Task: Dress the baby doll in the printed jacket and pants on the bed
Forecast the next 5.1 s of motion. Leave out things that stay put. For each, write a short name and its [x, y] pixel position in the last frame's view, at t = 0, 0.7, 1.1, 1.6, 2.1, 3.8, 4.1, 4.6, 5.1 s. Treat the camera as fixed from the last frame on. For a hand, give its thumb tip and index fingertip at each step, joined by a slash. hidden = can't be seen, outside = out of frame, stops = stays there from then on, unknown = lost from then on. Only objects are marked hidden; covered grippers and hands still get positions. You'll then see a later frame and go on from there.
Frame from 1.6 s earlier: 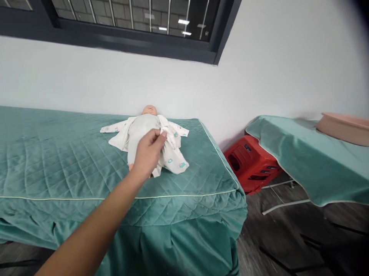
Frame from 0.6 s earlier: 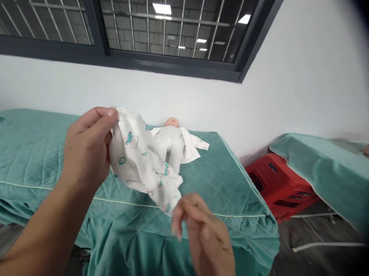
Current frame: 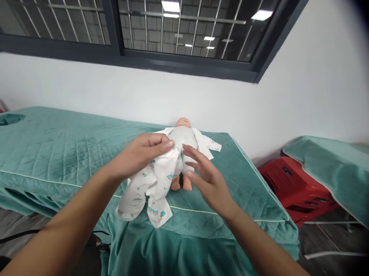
white printed baby pants: [153, 181] [178, 175] [184, 170] [193, 188] [195, 191] [177, 172] [179, 169] [180, 182] [188, 178]
left hand: [174, 141]/[165, 154] [195, 140]/[183, 145] [182, 132]/[183, 134] [194, 158]/[192, 166] [193, 165]/[191, 173] [179, 132]/[173, 137] [199, 122]/[189, 134] [189, 144]/[189, 145] [193, 168]/[188, 173]
right hand: [186, 172]/[187, 149] [196, 116]/[203, 124] [205, 131]/[208, 139] [225, 147]/[224, 162] [225, 154]/[221, 167] [216, 158]/[210, 150] [192, 144]/[187, 146] [193, 164]/[189, 166] unknown

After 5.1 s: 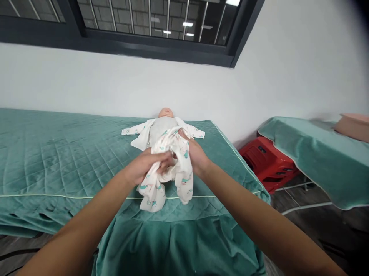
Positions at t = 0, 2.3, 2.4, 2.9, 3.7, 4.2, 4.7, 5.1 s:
white printed baby pants: [168, 165] [175, 179] [177, 176] [172, 166] [167, 153] stops
left hand: [172, 154]/[169, 160] [182, 162]/[183, 161] [184, 164]/[185, 164] [182, 143]/[180, 144] [164, 140]/[161, 137] [166, 140]/[165, 141] [160, 132]/[159, 136] [166, 146]/[169, 139]

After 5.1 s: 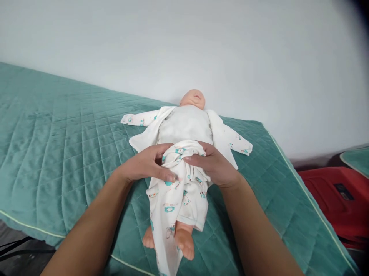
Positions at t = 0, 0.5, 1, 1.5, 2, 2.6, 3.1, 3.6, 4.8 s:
white printed baby pants: [177, 193] [173, 196] [177, 193] [171, 190] [173, 216] [171, 239] [168, 231] [172, 213] [171, 192]
left hand: [177, 180]/[187, 158] [166, 157]/[163, 152] [174, 192]/[175, 169] [166, 164]/[164, 157] [151, 211]/[159, 190] [142, 271]/[147, 250] [139, 265]/[149, 246] [141, 217]/[145, 211] [155, 155]/[154, 148]
right hand: [183, 158]/[176, 151] [166, 186]/[167, 175] [182, 167]/[175, 158] [178, 176]/[176, 169] [163, 188]/[164, 181] [173, 196]/[167, 197] [173, 194]/[175, 196] [170, 193]/[169, 192] [174, 188]/[169, 179]

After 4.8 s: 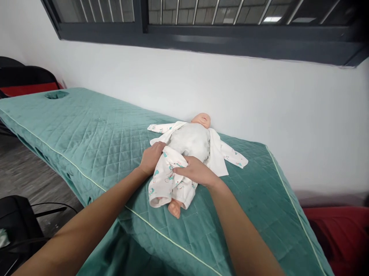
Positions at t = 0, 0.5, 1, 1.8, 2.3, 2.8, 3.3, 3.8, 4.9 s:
white printed baby pants: [172, 178] [174, 174] [177, 174] [180, 173] [179, 172] [180, 168] [180, 172] [181, 172] [182, 169]
left hand: [165, 152]/[165, 148] [169, 144]/[170, 142] [169, 146]/[170, 143] [166, 141]/[172, 140] [187, 147]/[179, 144] [179, 128]/[174, 132] [174, 138]/[174, 138] [172, 136]/[170, 132] [175, 141]/[179, 139]
right hand: [173, 169]/[171, 166] [176, 160]/[174, 158] [191, 153]/[189, 160] [201, 147]/[202, 147] [199, 145]/[201, 146] [209, 143]/[211, 147] [206, 151]/[208, 150] [205, 156]/[208, 156] [203, 149]/[204, 140]

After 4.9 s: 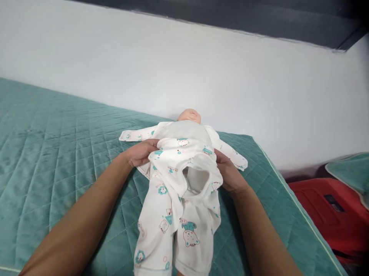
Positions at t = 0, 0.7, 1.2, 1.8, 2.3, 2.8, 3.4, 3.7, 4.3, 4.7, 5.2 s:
white printed baby pants: [180, 199] [181, 199] [181, 200] [180, 200] [180, 206] [180, 208] [179, 209] [179, 209] [179, 194] [179, 195] [180, 191]
left hand: [163, 156]/[167, 151] [166, 162]/[172, 158] [159, 157]/[162, 155] [160, 149]/[160, 146] [177, 155]/[177, 151] [179, 156]/[188, 148] [171, 157]/[188, 144] [172, 156]/[185, 145] [179, 129]/[174, 133] [176, 134]/[171, 135] [169, 138]/[163, 142]
right hand: [204, 163]/[201, 149] [203, 170]/[197, 155] [203, 172]/[198, 156] [206, 168]/[203, 159] [202, 160]/[205, 154] [199, 163]/[203, 164] [196, 162]/[201, 167] [197, 162]/[201, 166] [195, 135]/[200, 142] [200, 139]/[200, 142] [207, 145]/[203, 148]

